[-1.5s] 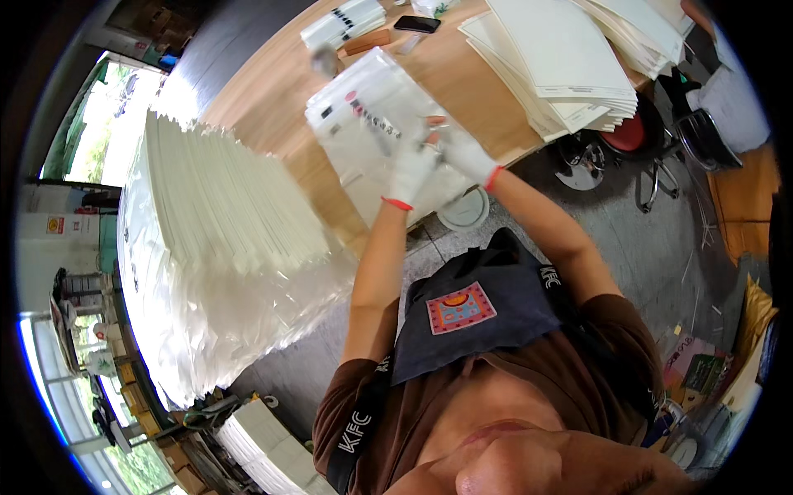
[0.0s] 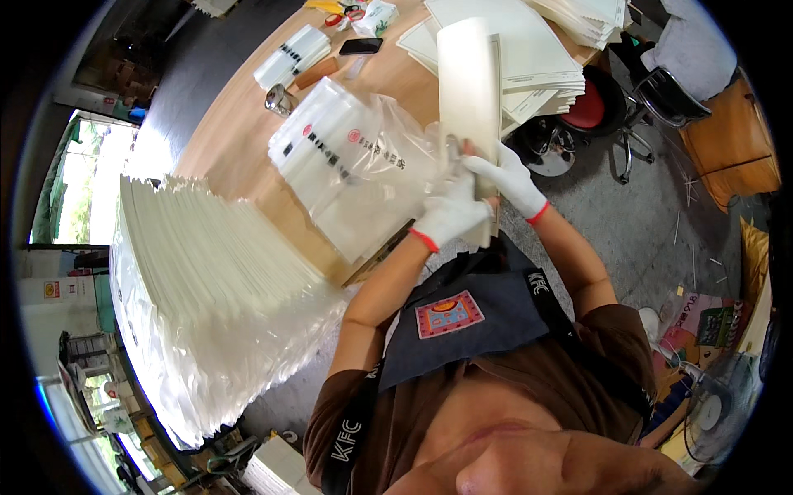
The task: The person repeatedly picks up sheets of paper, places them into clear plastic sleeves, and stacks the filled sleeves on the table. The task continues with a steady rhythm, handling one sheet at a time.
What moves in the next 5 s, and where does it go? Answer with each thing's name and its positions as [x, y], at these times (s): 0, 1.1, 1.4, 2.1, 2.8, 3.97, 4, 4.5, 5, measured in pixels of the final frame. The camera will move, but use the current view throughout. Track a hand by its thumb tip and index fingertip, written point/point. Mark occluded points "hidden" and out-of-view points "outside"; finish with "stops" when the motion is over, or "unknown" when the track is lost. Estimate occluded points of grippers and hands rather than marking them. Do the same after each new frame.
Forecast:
clear printed plastic sleeve: [390, 158] [369, 172] [388, 202] [386, 197] [163, 315] hidden hidden hidden hidden
cream paper sheet: [471, 118] [382, 185] [385, 210] [372, 189] [124, 320] hidden hidden hidden hidden
clear printed plastic sleeve: hidden hidden hidden hidden [336, 215] [344, 165] [345, 166] [337, 175] [369, 180]
left hand: [481, 192]/[460, 146] [422, 201]/[427, 188] [398, 268]/[395, 264] [391, 311]/[388, 310] [125, 441]/[128, 427] [378, 205]/[374, 208] [378, 205]/[374, 209] [336, 174]/[341, 174] [452, 203]/[461, 191]
right hand: [472, 160]/[471, 143] [434, 225]/[426, 206] [473, 204]/[475, 194] [495, 226]/[501, 224] [222, 203]/[233, 209] [407, 226]/[411, 238] [405, 223]/[409, 234] [379, 187]/[388, 191] [390, 188]/[394, 181]

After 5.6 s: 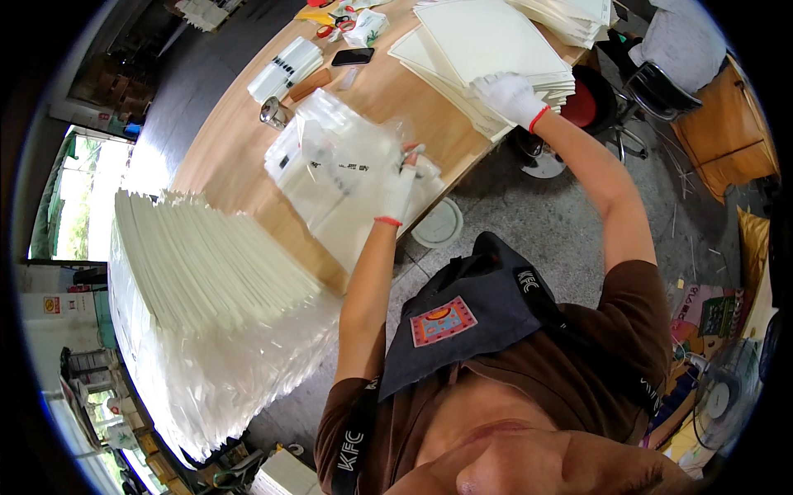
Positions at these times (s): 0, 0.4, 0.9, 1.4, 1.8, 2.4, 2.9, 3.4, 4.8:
clear printed plastic sleeve: [359, 163] [368, 154] [362, 172] [304, 204] [328, 193] [349, 236] [345, 220] [305, 239] hidden
cream paper sheet: [493, 43] [471, 132] [453, 133] [435, 192] [363, 182] [388, 236] [363, 198] [336, 208] hidden
left hand: [416, 152]/[418, 145] [426, 160]/[431, 155] [403, 171]/[390, 144] [391, 246]/[387, 228] [435, 197]/[447, 180] [368, 285]/[367, 289] [390, 299]/[384, 296] [369, 264]/[365, 263] [373, 213]/[370, 215]
right hand: [485, 94]/[485, 88] [498, 142]/[502, 126] [486, 174]/[481, 157] [451, 174]/[446, 184] [406, 199]/[395, 186] [470, 221]/[472, 215] [478, 226]/[484, 223] [432, 227]/[421, 231] [415, 242]/[422, 253]

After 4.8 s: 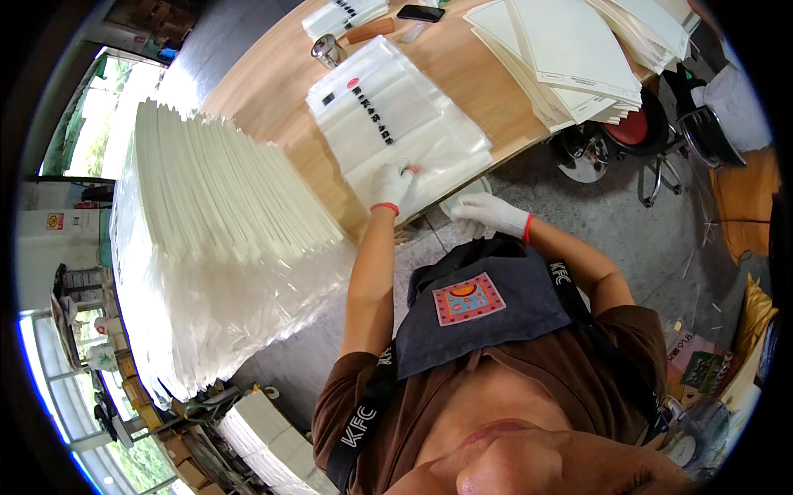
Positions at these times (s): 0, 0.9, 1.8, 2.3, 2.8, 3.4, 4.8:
clear printed plastic sleeve: [399, 126] [433, 130] [408, 117] [422, 148] [397, 156] [406, 141] [392, 165]
cream paper sheet: [572, 47] [572, 47] [549, 98] [527, 105] [454, 156] [437, 163] [379, 150]
left hand: [414, 169]/[409, 170] [496, 163]/[510, 151] [498, 99]/[511, 104] [519, 174]/[511, 139] [485, 194]/[484, 155] [450, 172]/[455, 163] [397, 216]/[387, 217]
right hand: [455, 209]/[458, 221] [430, 149]/[433, 137] [519, 161]/[527, 152] [524, 147]/[523, 134] [492, 174]/[500, 167] [463, 207]/[459, 187] [460, 186]/[444, 187]

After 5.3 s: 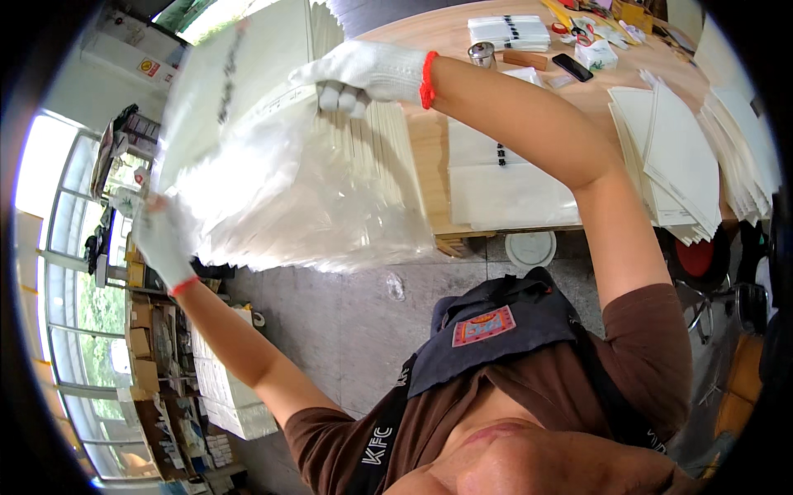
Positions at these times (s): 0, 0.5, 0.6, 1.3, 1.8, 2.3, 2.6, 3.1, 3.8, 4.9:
clear printed plastic sleeve: [508, 173] [508, 173] [528, 145] [554, 140] [597, 165] [599, 155] [599, 151] [613, 154] [613, 156] [532, 182]
cream paper sheet: [682, 155] [682, 155] [682, 155] [682, 155] [682, 155] [682, 155] [691, 166] [612, 204] [558, 181] [521, 211]
left hand: [158, 201]/[157, 201] [501, 208]/[500, 204] [502, 207]/[501, 205] [508, 126]/[506, 119] [583, 242]/[599, 240] [551, 172]/[553, 170] [579, 169]/[581, 167] [576, 195]/[579, 190] [558, 196]/[571, 181] [476, 240]/[471, 239]
right hand: [292, 78]/[320, 102] [540, 187]/[534, 203] [553, 220]/[546, 232] [552, 202]/[556, 218] [546, 185]/[551, 186] [622, 179]/[633, 171] [654, 178]/[657, 175] [650, 242]/[648, 228] [601, 240]/[604, 237] [573, 244]/[578, 240]

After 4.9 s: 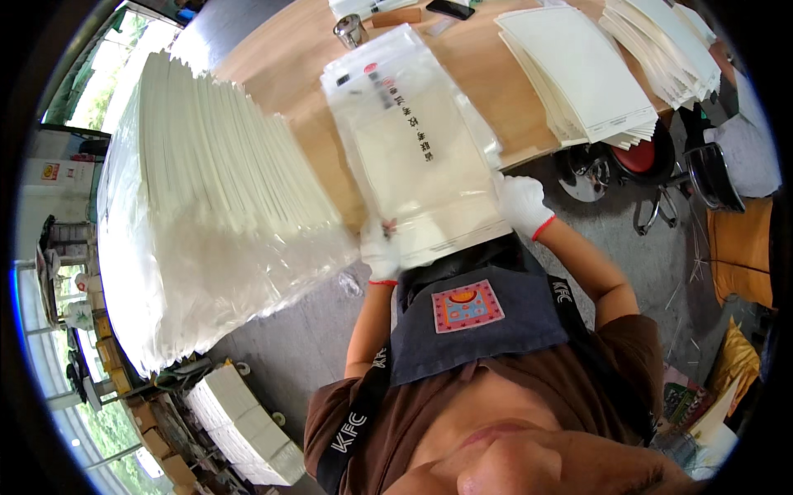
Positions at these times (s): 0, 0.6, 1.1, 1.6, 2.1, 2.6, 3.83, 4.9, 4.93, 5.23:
clear printed plastic sleeve: [424, 161] [433, 158] [414, 151] [115, 247] hidden hidden hidden hidden hidden hidden
cream paper sheet: [431, 179] [430, 143] [407, 135] [77, 229] hidden hidden hidden hidden hidden hidden
clear printed plastic sleeve: hidden hidden hidden [393, 155] [393, 155] [428, 118] [506, 117] [502, 118] [506, 121] [472, 127]
cream paper sheet: [580, 72] [580, 72] [580, 72] [580, 72] [580, 72] [580, 72] [593, 69] [501, 144] [498, 151] [499, 180]
left hand: [397, 226]/[393, 227] [403, 271]/[397, 271] [404, 188]/[395, 190] [85, 350]/[83, 346] [412, 190]/[407, 181] [407, 146]/[405, 149] [507, 133]/[512, 129] [424, 96]/[433, 72] [425, 94]/[436, 72] [458, 230]/[467, 216]
right hand: [500, 189]/[503, 182] [522, 245]/[526, 247] [477, 186]/[462, 188] [121, 169]/[159, 179] [440, 154]/[439, 172] [427, 149]/[423, 164] [593, 136]/[593, 126] [545, 193]/[547, 183] [543, 193]/[545, 186] [510, 164]/[500, 173]

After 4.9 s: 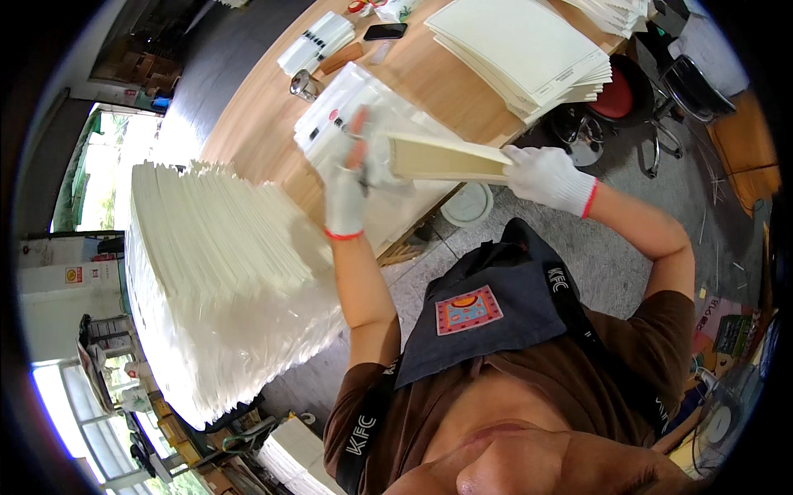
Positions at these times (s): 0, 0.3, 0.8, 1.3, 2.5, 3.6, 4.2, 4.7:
clear printed plastic sleeve: [387, 151] [353, 174] [343, 195] [390, 220] [165, 312] hidden hidden hidden
cream paper sheet: [449, 158] [450, 188] [383, 204] [394, 212] [138, 280] hidden hidden hidden
clear printed plastic sleeve: hidden hidden hidden hidden [347, 209] [376, 150] stops
left hand: [360, 136]/[367, 109] [443, 242]/[447, 227] [431, 201]/[433, 192] [410, 300]/[409, 308] [140, 436]/[130, 417] [388, 183]/[389, 189] [378, 145]/[375, 137] [401, 143]/[402, 135]
right hand: [514, 179]/[516, 171] [469, 165]/[467, 176] [448, 204]/[439, 180] [514, 244]/[520, 243] [219, 199]/[251, 206] [416, 195]/[418, 206] [386, 146]/[395, 155] [403, 152]/[403, 151]

